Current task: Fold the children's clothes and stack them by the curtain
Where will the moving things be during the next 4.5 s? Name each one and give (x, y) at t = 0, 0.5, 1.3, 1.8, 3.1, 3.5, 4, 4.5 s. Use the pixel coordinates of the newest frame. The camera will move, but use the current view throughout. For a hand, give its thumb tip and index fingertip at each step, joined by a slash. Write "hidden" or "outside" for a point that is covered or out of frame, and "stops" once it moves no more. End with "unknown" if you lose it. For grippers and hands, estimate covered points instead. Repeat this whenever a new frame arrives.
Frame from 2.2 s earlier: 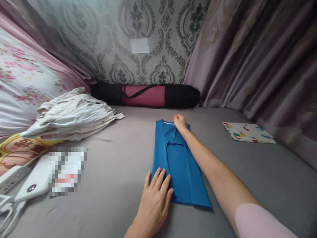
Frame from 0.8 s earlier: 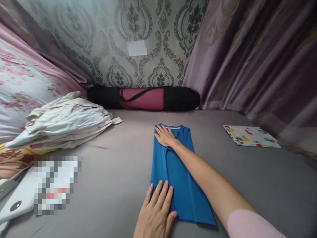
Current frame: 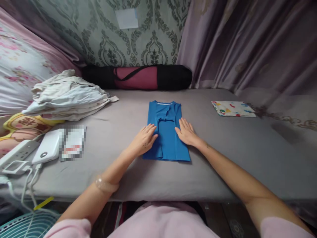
blue child's shirt: (166, 130) (166, 130) (166, 131) (166, 130) (165, 120) stops
left hand: (157, 136)/(155, 128) (158, 149)/(160, 137) (157, 161)/(164, 154) (149, 158)/(164, 150) (153, 123)/(151, 119) (149, 123)/(149, 118) (173, 133)/(177, 128) (162, 132)/(163, 125)
right hand: (176, 128)/(179, 120) (173, 152)/(174, 139) (183, 162)/(177, 154) (189, 159)/(176, 150) (181, 126)/(179, 121) (184, 126)/(183, 124) (181, 134)/(185, 137) (171, 131)/(168, 121)

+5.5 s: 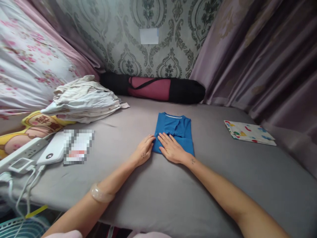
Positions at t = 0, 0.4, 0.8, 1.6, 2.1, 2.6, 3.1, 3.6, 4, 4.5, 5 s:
blue child's shirt: (174, 134) (174, 135) (174, 134) (174, 134) (174, 134) (175, 135) (176, 135) (178, 141) (180, 143) (175, 137) (175, 136)
left hand: (153, 144)/(157, 139) (148, 142)/(153, 135) (151, 140)/(156, 133) (168, 144)/(168, 133) (161, 149)/(163, 137) (159, 154)/(161, 149) (155, 149)/(160, 149) (153, 154)/(161, 153) (155, 143)/(160, 142) (159, 124)/(161, 122) (159, 124)/(159, 121)
right hand: (160, 148)/(158, 137) (153, 144)/(151, 135) (160, 143)/(159, 132) (180, 145)/(180, 135) (185, 153)/(184, 140) (191, 160)/(186, 157) (194, 156)/(187, 155) (203, 164)/(193, 161) (205, 151)/(198, 149) (192, 128)/(189, 125) (191, 128)/(190, 128)

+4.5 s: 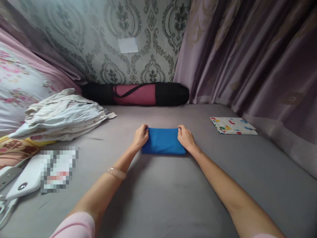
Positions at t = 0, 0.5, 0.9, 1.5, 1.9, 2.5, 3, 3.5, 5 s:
blue child's shirt: (163, 141) (163, 140) (162, 141) (162, 141) (162, 141) (162, 141) (162, 141) (162, 141) (165, 123)
left hand: (147, 130)/(149, 127) (148, 129)/(148, 126) (163, 139)/(161, 133) (150, 139)/(146, 133) (144, 139)/(143, 134) (140, 139)/(143, 134) (137, 140)/(140, 132) (153, 138)/(154, 132) (147, 119)/(147, 113)
right hand: (180, 129)/(177, 127) (179, 129)/(179, 129) (168, 136)/(168, 129) (171, 136)/(175, 130) (167, 138)/(169, 131) (150, 138)/(152, 130) (141, 140)/(144, 131) (159, 137)/(161, 130) (184, 122)/(188, 115)

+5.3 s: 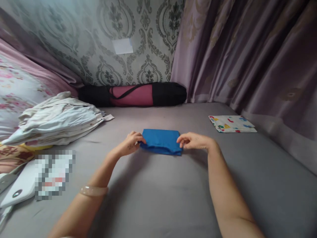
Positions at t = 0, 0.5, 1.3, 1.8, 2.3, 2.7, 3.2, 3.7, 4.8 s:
blue child's shirt: (161, 141) (158, 141) (159, 142) (157, 142) (157, 142) (160, 142) (162, 143) (188, 135) (235, 121)
left hand: (139, 142)/(146, 143) (141, 146)/(145, 145) (132, 148)/(139, 144) (129, 147)/(134, 140) (135, 141)/(137, 143) (143, 139)/(140, 143) (147, 139)/(142, 141) (177, 129)/(168, 118) (215, 127)/(216, 120)
right hand: (184, 146)/(178, 142) (163, 136)/(161, 129) (147, 137)/(150, 130) (135, 143)/(138, 134) (165, 130)/(162, 128) (180, 137)/(181, 140) (174, 141)/(177, 141) (198, 135)/(198, 134) (255, 119)/(249, 116)

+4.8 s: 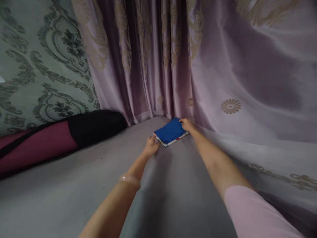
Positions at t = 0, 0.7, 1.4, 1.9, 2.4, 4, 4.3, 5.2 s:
blue child's shirt: (171, 131) (171, 131) (165, 133) (153, 150) stops
left hand: (159, 143)/(158, 135) (130, 173)/(126, 164) stops
right hand: (182, 123)/(178, 122) (159, 137)/(161, 135) (163, 135)/(161, 133) (160, 134)/(163, 130) (152, 140)/(153, 136) (119, 192)/(121, 178) (120, 191)/(121, 178) (87, 189)/(91, 183)

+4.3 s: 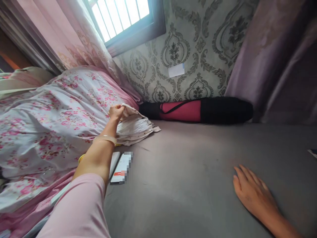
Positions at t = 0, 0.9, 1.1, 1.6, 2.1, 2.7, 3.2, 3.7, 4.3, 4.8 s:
pale pink printed baby top: (126, 114) (193, 133) (201, 138) (210, 157) (233, 182) (226, 174) (229, 174) (227, 175) (229, 173) (213, 137)
left hand: (124, 106)/(124, 109) (178, 98)/(179, 102) (191, 109)/(192, 111) (192, 125)/(190, 125) (220, 152)/(215, 152) (213, 164)/(205, 159) (208, 161)/(208, 141) (207, 164)/(207, 162) (201, 145)/(198, 145) (195, 99)/(192, 101)
right hand: (236, 178)/(235, 169) (240, 157)/(236, 154) (217, 143)/(217, 140) (218, 144)/(214, 142) (227, 153)/(219, 148) (235, 155)/(231, 155) (255, 156)/(256, 153) (258, 154)/(258, 151) (245, 146)/(241, 144) (265, 103)/(255, 103)

